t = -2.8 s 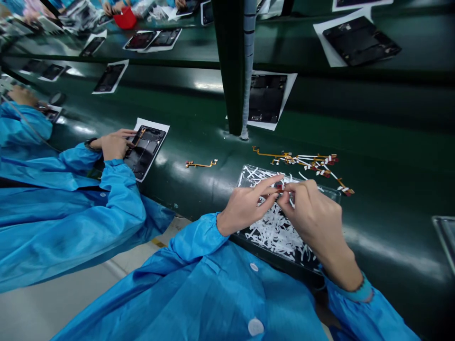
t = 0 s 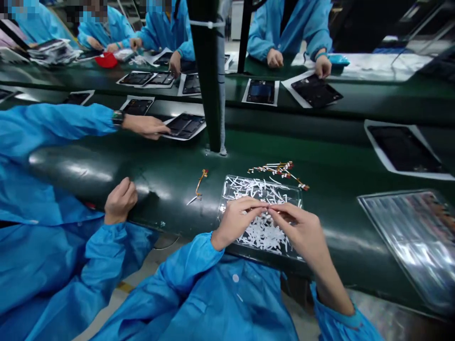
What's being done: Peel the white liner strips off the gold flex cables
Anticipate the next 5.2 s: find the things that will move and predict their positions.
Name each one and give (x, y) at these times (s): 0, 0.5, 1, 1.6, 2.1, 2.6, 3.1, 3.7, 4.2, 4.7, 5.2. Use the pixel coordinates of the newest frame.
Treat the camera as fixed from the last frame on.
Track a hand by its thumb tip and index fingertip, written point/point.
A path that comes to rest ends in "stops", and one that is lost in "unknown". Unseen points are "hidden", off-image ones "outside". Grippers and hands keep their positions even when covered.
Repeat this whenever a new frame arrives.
gold flex cable: (267, 207) (270, 215) (269, 214) (264, 213) (267, 213) (272, 214) (268, 215) (268, 211) (266, 215) (266, 209) (275, 216)
left hand: (265, 208)/(269, 205) (265, 217)/(269, 212) (259, 212)/(266, 210) (260, 213)/(263, 213) (263, 212)/(266, 211) (264, 215)/(269, 208) (263, 213)/(265, 213) (263, 204)/(264, 206) (269, 216)/(266, 204) (269, 215)/(267, 212) (264, 212)/(265, 214)
right hand: (270, 213)/(267, 212) (272, 223)/(265, 219) (275, 218)/(270, 217) (267, 220)/(260, 212) (270, 218)/(267, 216) (275, 217)/(272, 217) (271, 219)/(267, 219) (270, 225)/(269, 220) (269, 224)/(267, 220) (270, 220)/(268, 219) (280, 220)/(275, 218)

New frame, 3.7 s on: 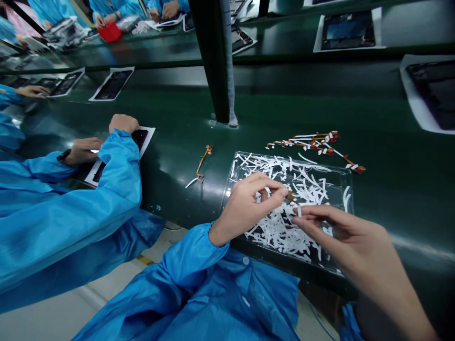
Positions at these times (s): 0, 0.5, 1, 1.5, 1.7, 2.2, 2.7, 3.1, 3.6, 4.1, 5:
gold flex cable: (294, 202) (292, 208) (291, 198) (307, 210) (308, 212) (312, 218) (289, 197) (284, 194) (280, 195) (281, 190) (277, 190)
left hand: (286, 190)/(287, 194) (295, 209)/(291, 191) (295, 208)/(292, 203) (287, 203)/(288, 205) (264, 190)/(267, 192) (304, 211)/(307, 200) (280, 204)/(288, 191) (278, 201)/(286, 189) (279, 201)/(279, 182) (273, 191)/(271, 170) (260, 193)/(262, 165)
right hand: (295, 222)/(294, 214) (294, 222)/(291, 214) (295, 215)/(292, 212) (315, 216)/(305, 212) unknown

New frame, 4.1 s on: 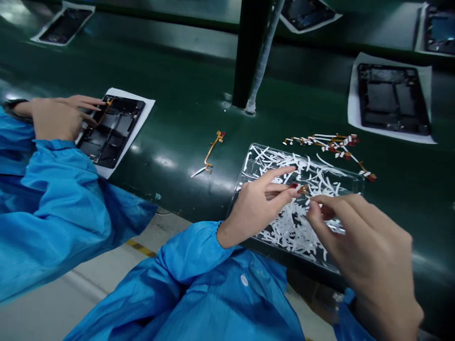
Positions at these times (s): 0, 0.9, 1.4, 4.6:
gold flex cable: (301, 191) (298, 191) (263, 183) (214, 151)
gold flex cable: (355, 161) (355, 161) hidden (380, 176)
left hand: (300, 194)/(296, 170) (286, 195)/(290, 164) (268, 193)/(263, 145) unknown
right hand: (312, 211)/(312, 207) (311, 201)/(313, 200) (268, 194)/(258, 182) (413, 194)/(408, 192)

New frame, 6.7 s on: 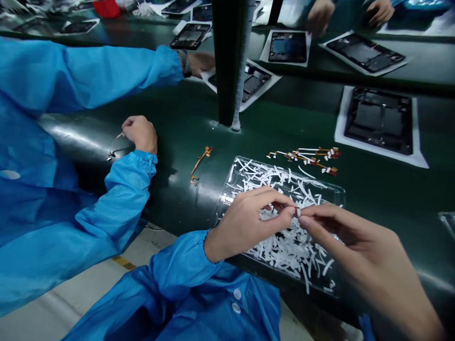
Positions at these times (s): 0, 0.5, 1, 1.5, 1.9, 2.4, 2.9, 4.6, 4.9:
gold flex cable: (297, 211) (299, 211) (304, 215) (303, 222) (301, 224) (299, 232) (302, 230) (314, 234) (302, 218)
left hand: (291, 212)/(298, 207) (294, 213)/(296, 209) (292, 212)/(297, 200) (286, 205)/(293, 202) (298, 223)/(299, 221) (294, 227)/(296, 230) (297, 229)/(300, 228) (333, 251)/(337, 240) (311, 229)/(312, 207)
right hand: (303, 222)/(298, 218) (303, 221)/(293, 212) (313, 227)/(307, 223) (304, 231)/(299, 228) (301, 239)/(294, 227) (301, 245)/(296, 240) (302, 245)/(295, 237) (324, 254)/(317, 207) (323, 236)/(319, 203)

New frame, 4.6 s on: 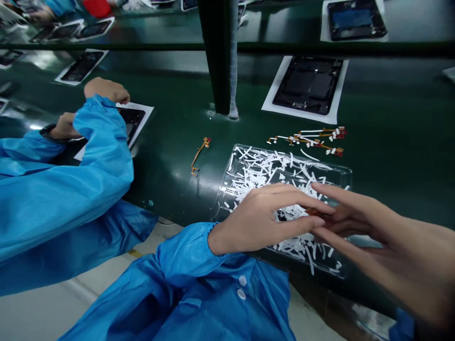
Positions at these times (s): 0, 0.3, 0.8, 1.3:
gold flex cable: (313, 212) (300, 198) (297, 194) (295, 188)
left hand: (330, 226)/(336, 215) (310, 207)/(310, 186) (302, 203)/(289, 180) (295, 186)/(281, 176)
right hand: (322, 231)/(316, 186) (323, 214)/(317, 181) (311, 201)/(315, 202) (304, 204)/(304, 202)

